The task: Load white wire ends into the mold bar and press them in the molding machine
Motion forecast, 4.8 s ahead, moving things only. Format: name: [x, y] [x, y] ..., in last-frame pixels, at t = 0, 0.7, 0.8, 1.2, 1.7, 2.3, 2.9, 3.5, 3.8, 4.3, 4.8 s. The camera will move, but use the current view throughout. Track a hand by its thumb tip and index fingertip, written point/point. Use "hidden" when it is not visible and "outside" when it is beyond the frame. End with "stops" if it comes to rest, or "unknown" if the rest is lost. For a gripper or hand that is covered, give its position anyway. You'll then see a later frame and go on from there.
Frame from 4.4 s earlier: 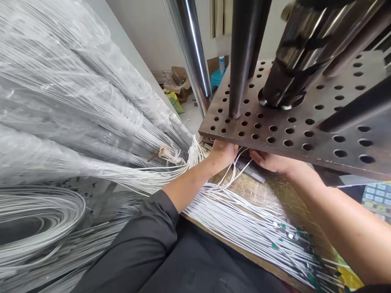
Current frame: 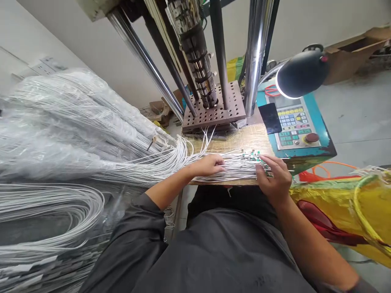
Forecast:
bunch of white wires with green ends: [225, 164] [242, 159] [235, 153] [235, 155] [231, 150] [230, 153] [234, 158] [232, 158] [233, 158] [232, 156] [231, 144]
left hand: [224, 170]/[223, 169] [243, 169]/[233, 166] [241, 161]/[232, 162] [233, 152]/[228, 156] [230, 149]/[224, 152] [226, 159]/[221, 159] [236, 160]/[233, 164] [234, 161]/[235, 166] [234, 165]/[232, 169] [233, 150]/[235, 164] [234, 146]/[229, 149]
right hand: [258, 167]/[260, 158] [272, 165]/[275, 156] [273, 166]/[275, 156] [273, 164]/[273, 152] [270, 164]/[267, 152] [241, 160]/[250, 141] [239, 155]/[239, 152] [236, 155]/[237, 152] [240, 160]/[236, 146] [246, 147]/[245, 150] unknown

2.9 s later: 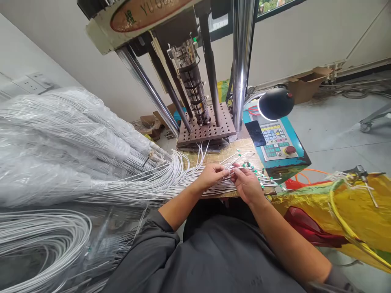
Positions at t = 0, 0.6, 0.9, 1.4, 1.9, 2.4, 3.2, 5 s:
bunch of white wires with green ends: [230, 170] [230, 171] [232, 170] [231, 168] [229, 157] [233, 161] [226, 168] [245, 170]
left hand: [232, 172]/[228, 176] [231, 173]/[231, 178] [230, 177]/[228, 181] [228, 162]/[231, 176] [228, 159]/[224, 162] [233, 166]/[231, 167] [222, 161]/[221, 163] [230, 176]/[235, 174]
right hand: [234, 168]/[233, 164] [231, 167]/[231, 164] [235, 172]/[231, 159] [239, 159]/[239, 162] unknown

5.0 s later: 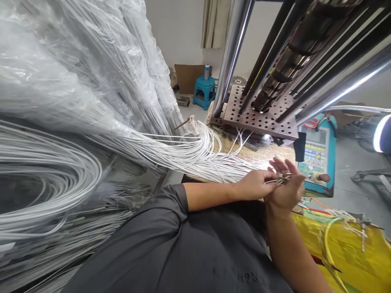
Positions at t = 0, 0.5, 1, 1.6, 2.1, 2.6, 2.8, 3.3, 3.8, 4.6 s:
bunch of white wires with green ends: [276, 179] [286, 176] [237, 172] [237, 172] [237, 172] [245, 158] [250, 144] [263, 148] [258, 164] [254, 157]
left hand: [280, 186]/[286, 186] [289, 183]/[291, 174] [218, 177]/[223, 169] [220, 175]/[225, 173] [221, 169]/[235, 164] [266, 178]/[259, 174] [270, 159]/[260, 161] [290, 167]/[274, 163] [293, 179]/[266, 177] [288, 180]/[267, 176]

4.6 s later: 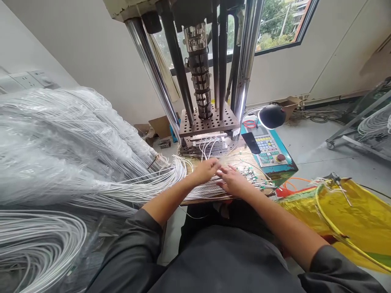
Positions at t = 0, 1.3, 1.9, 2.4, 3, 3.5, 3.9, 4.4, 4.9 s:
bunch of white wires with green ends: [221, 164] [211, 156] [222, 203] [230, 211] [212, 155] [229, 171] [238, 174] [247, 172] [242, 167]
left hand: [225, 169]/[218, 173] [208, 165]/[207, 170] [210, 195]/[213, 199] [219, 212]/[217, 216] [212, 164]/[212, 166] [225, 179]/[224, 182] [234, 187]/[228, 186] [244, 177]/[237, 184] [239, 169]/[238, 174]
right hand: [218, 183]/[214, 174] [247, 167]/[251, 158] [245, 164]/[252, 160] [244, 165]/[251, 159] [252, 169]/[260, 160] [263, 174]/[239, 156] [279, 160]/[260, 154] [271, 161]/[257, 158] [264, 161]/[256, 157]

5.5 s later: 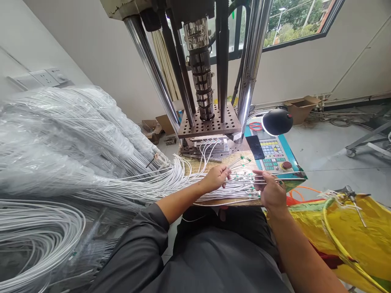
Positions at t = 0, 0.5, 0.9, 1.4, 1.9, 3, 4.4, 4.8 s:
bunch of white wires with green ends: [239, 173] [235, 174] [240, 177] [244, 176] [240, 174] [221, 234] [230, 173] [210, 171]
left hand: [231, 170]/[229, 175] [227, 168]/[225, 172] [234, 177]/[231, 180] [237, 178]/[234, 182] [241, 177]/[237, 182] [222, 235]/[220, 238] [237, 171]/[235, 180] [217, 168]/[217, 174]
right hand: [263, 172]/[255, 171] [263, 173]/[255, 173] [257, 178]/[257, 178] [259, 178]/[261, 169] [275, 181]/[287, 166] [245, 194]/[245, 193] [228, 163]/[225, 157] [223, 162]/[220, 160]

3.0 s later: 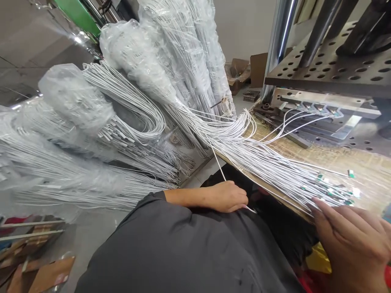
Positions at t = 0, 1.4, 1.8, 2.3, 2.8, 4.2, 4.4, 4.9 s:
bunch of white wires with green ends: [243, 205] [313, 167] [279, 148] [289, 162] [295, 161] [297, 165] stops
long metal mold bar: [282, 130] [282, 130] [290, 125] [317, 143] [326, 145] stops
left hand: [243, 207]/[240, 207] [332, 173]/[314, 181] [294, 150]/[287, 158] [303, 166]/[289, 169] [308, 170]/[299, 170] [302, 168]/[298, 172] stops
right hand: [313, 206]/[313, 205] [324, 155]/[324, 145] [312, 149]/[309, 146] [319, 170]/[317, 164] [322, 172]/[322, 164] stops

